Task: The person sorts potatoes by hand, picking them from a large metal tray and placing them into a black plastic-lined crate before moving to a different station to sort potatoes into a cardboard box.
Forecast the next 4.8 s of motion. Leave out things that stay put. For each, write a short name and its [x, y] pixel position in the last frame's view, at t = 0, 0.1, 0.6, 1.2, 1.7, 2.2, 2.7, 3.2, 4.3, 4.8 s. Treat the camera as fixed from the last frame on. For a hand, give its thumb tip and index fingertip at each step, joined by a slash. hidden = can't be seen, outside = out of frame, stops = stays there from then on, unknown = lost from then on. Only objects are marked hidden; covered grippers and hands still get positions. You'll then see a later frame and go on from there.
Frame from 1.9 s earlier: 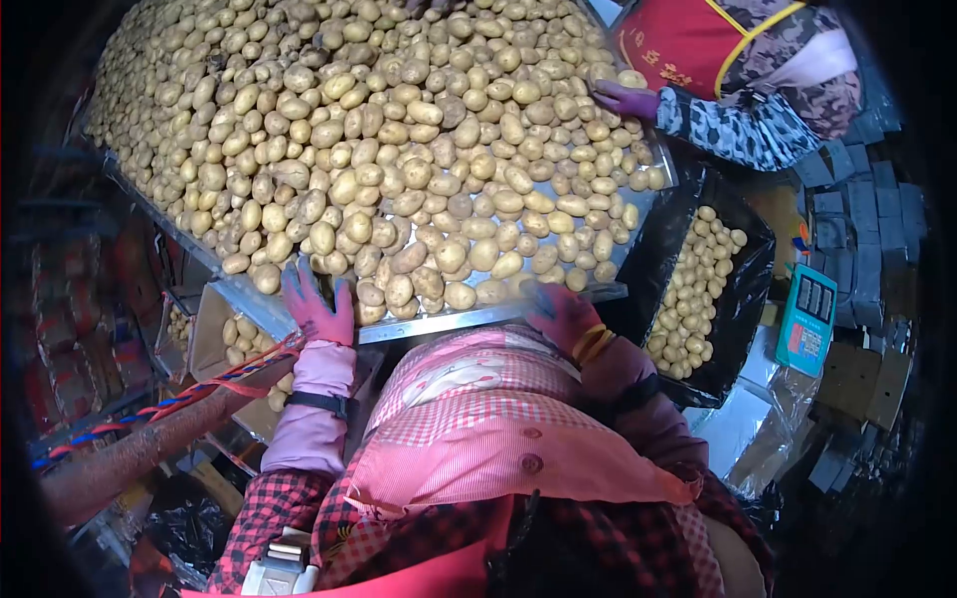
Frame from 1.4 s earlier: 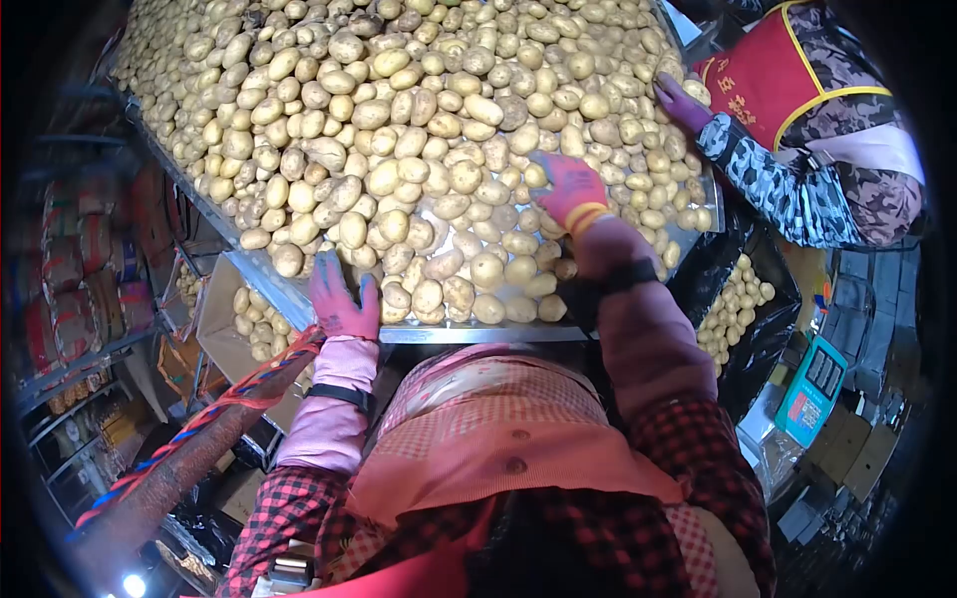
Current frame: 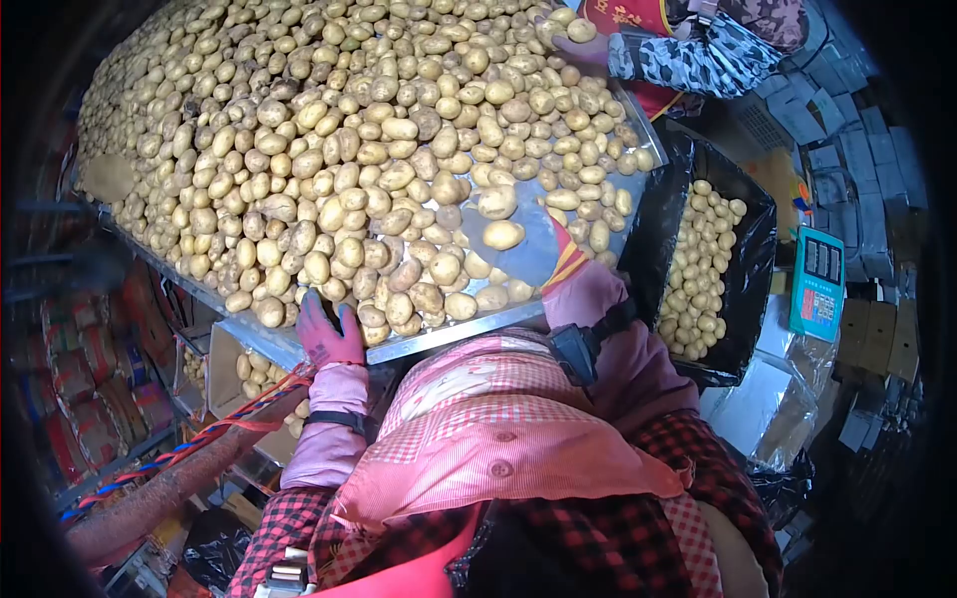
pair of yellow potatoes: [501, 218] [499, 224] [584, 294] hidden hidden hidden hidden hidden hidden hidden
small yellow potato: hidden hidden hidden [473, 181] [499, 193] [679, 232] hidden hidden hidden hidden
right hand: [491, 228]/[485, 205] [487, 239]/[482, 215] [600, 288]/[580, 280] [491, 220]/[500, 170] [475, 242]/[490, 203] [675, 223]/[676, 209] [498, 204]/[499, 154] [405, 123]/[399, 122] [411, 173]/[407, 154] [433, 183]/[407, 175]

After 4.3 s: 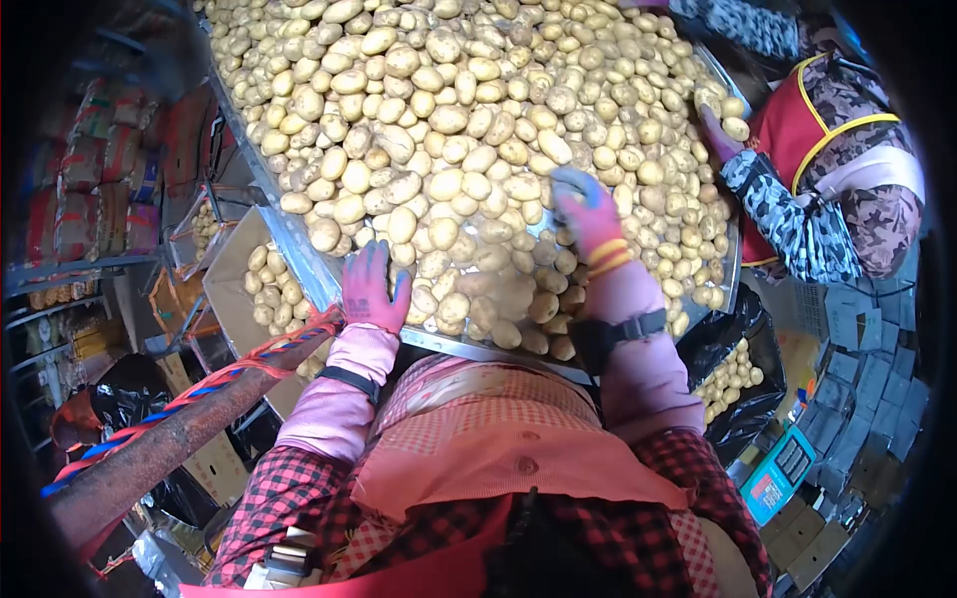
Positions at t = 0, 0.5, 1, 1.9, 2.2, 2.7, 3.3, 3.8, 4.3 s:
pair of oval yellow potatoes: [565, 209] [561, 226] [423, 350] hidden hidden hidden hidden hidden hidden
round yellow potato: hidden hidden hidden hidden [509, 305] [514, 301] [482, 254] [486, 70] hidden
pale yellow potato: hidden hidden hidden hidden hidden hidden [441, 250] [402, 137] hidden
left hand: [405, 277]/[382, 241] [401, 276]/[378, 242] [394, 323]/[445, 320] [243, 345]/[250, 328] [357, 384]/[371, 384] [405, 319]/[416, 306] [461, 257]/[474, 241] [433, 152]/[441, 141] [434, 264]/[420, 229]
right hand: [548, 202]/[553, 182] [566, 230]/[551, 207] [492, 293]/[484, 263] [484, 374]/[475, 361] [522, 389]/[516, 376] [503, 340]/[541, 286] [472, 249]/[507, 192] [487, 111]/[493, 85] [558, 275]/[541, 249]

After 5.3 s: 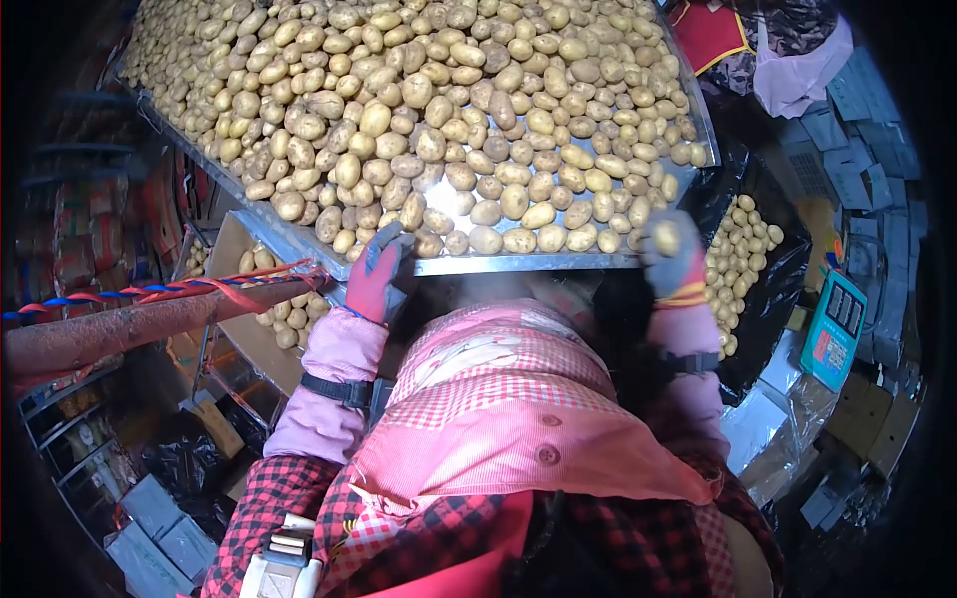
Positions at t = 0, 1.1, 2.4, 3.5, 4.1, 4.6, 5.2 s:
small yellow potato: hidden hidden hidden [568, 95] [701, 142] hidden hidden
left hand: [392, 246]/[395, 226] [349, 299]/[352, 278] [384, 219]/[359, 183] [383, 219]/[361, 181] unknown
right hand: [660, 235]/[658, 220] [493, 264]/[477, 235] [622, 126]/[626, 111] [568, 108]/[559, 77] [693, 156]/[719, 142] [631, 68]/[642, 61] [471, 33]/[494, 17]

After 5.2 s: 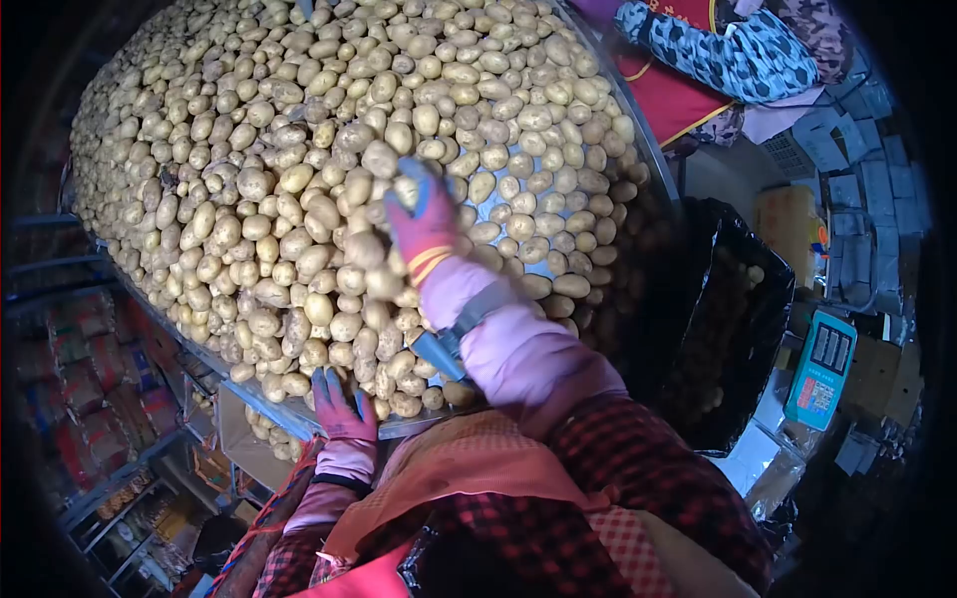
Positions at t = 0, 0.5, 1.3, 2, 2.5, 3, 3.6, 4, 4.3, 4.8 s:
yellow potato: [405, 191] hidden hidden [756, 316] hidden hidden hidden hidden hidden hidden
right hand: [385, 197]/[406, 165] [512, 208]/[511, 203] [503, 150]/[527, 133] [743, 326]/[761, 309] [575, 389]/[570, 360] [582, 343]/[582, 316] [610, 155]/[607, 138] [554, 165]/[575, 128] [543, 159]/[577, 112] [573, 151]/[586, 126]

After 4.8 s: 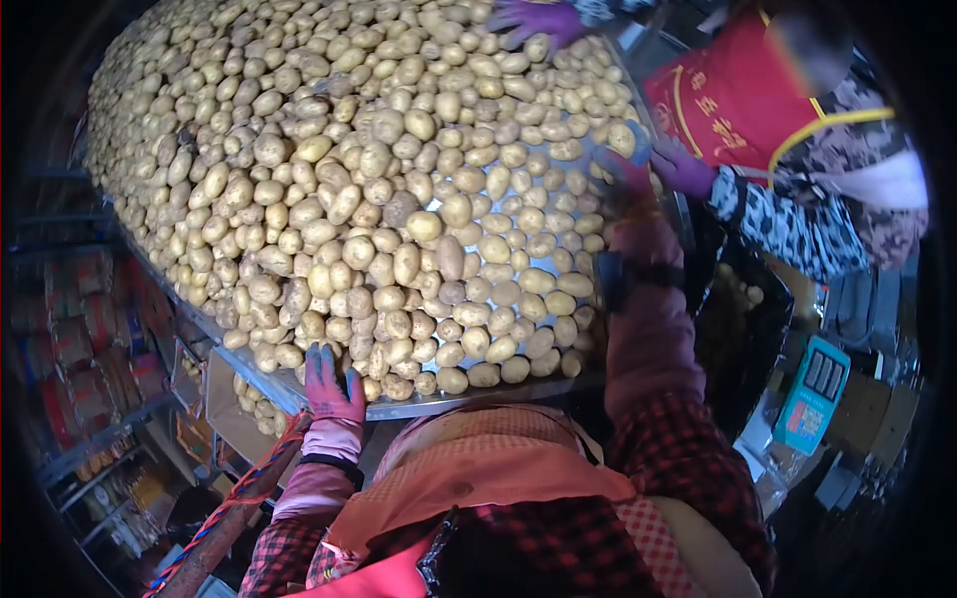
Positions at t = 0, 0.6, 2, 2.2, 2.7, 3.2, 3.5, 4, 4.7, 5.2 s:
pair of small yellow potatoes: hidden hidden hidden hidden [630, 204] [625, 236] [621, 259] [675, 294] hidden hidden
right hand: [590, 153]/[605, 130] [704, 328]/[714, 324] [595, 232]/[588, 203] [589, 224]/[588, 196] [604, 218]/[605, 197] [575, 199]/[568, 186] [619, 250]/[617, 224] [661, 305]/[685, 282] [499, 234]/[496, 202] [429, 237]/[423, 215]

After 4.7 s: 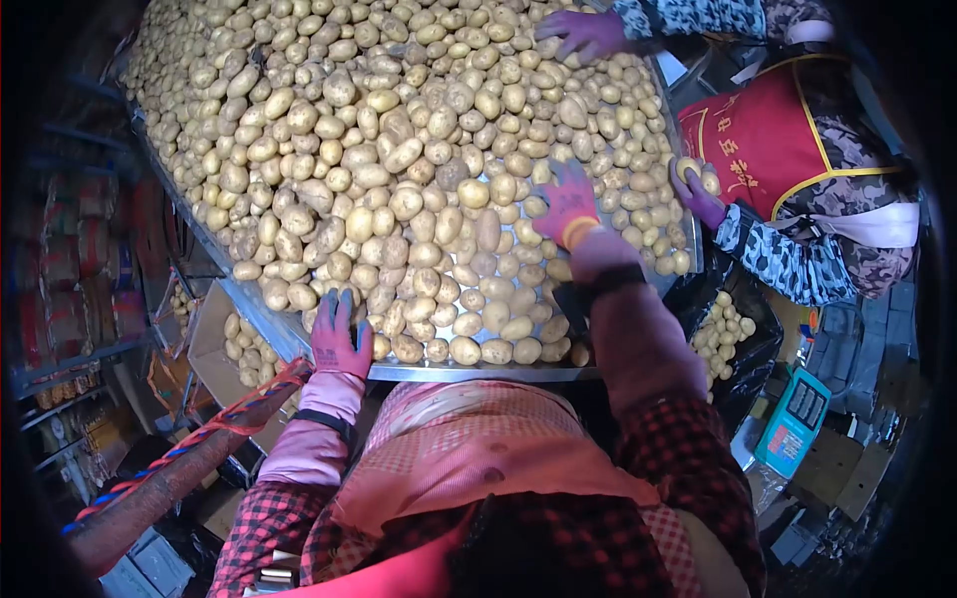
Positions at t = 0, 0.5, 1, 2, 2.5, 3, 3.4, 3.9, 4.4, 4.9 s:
pair of yellow potatoes: hidden [485, 202] [497, 206] [527, 217] [731, 367] hidden hidden hidden hidden hidden
long brownish potato: [487, 230] [487, 230] [487, 230] [487, 230] [487, 230] [462, 239] [439, 248] hidden hidden hidden
right hand: [539, 217]/[541, 189] [480, 202]/[479, 181] [505, 176]/[507, 156] [532, 200]/[508, 181] [751, 356]/[746, 336] [607, 345]/[607, 332] [521, 347]/[495, 317] [545, 398]/[534, 380] [542, 366]/[534, 348] [523, 337]/[515, 316]

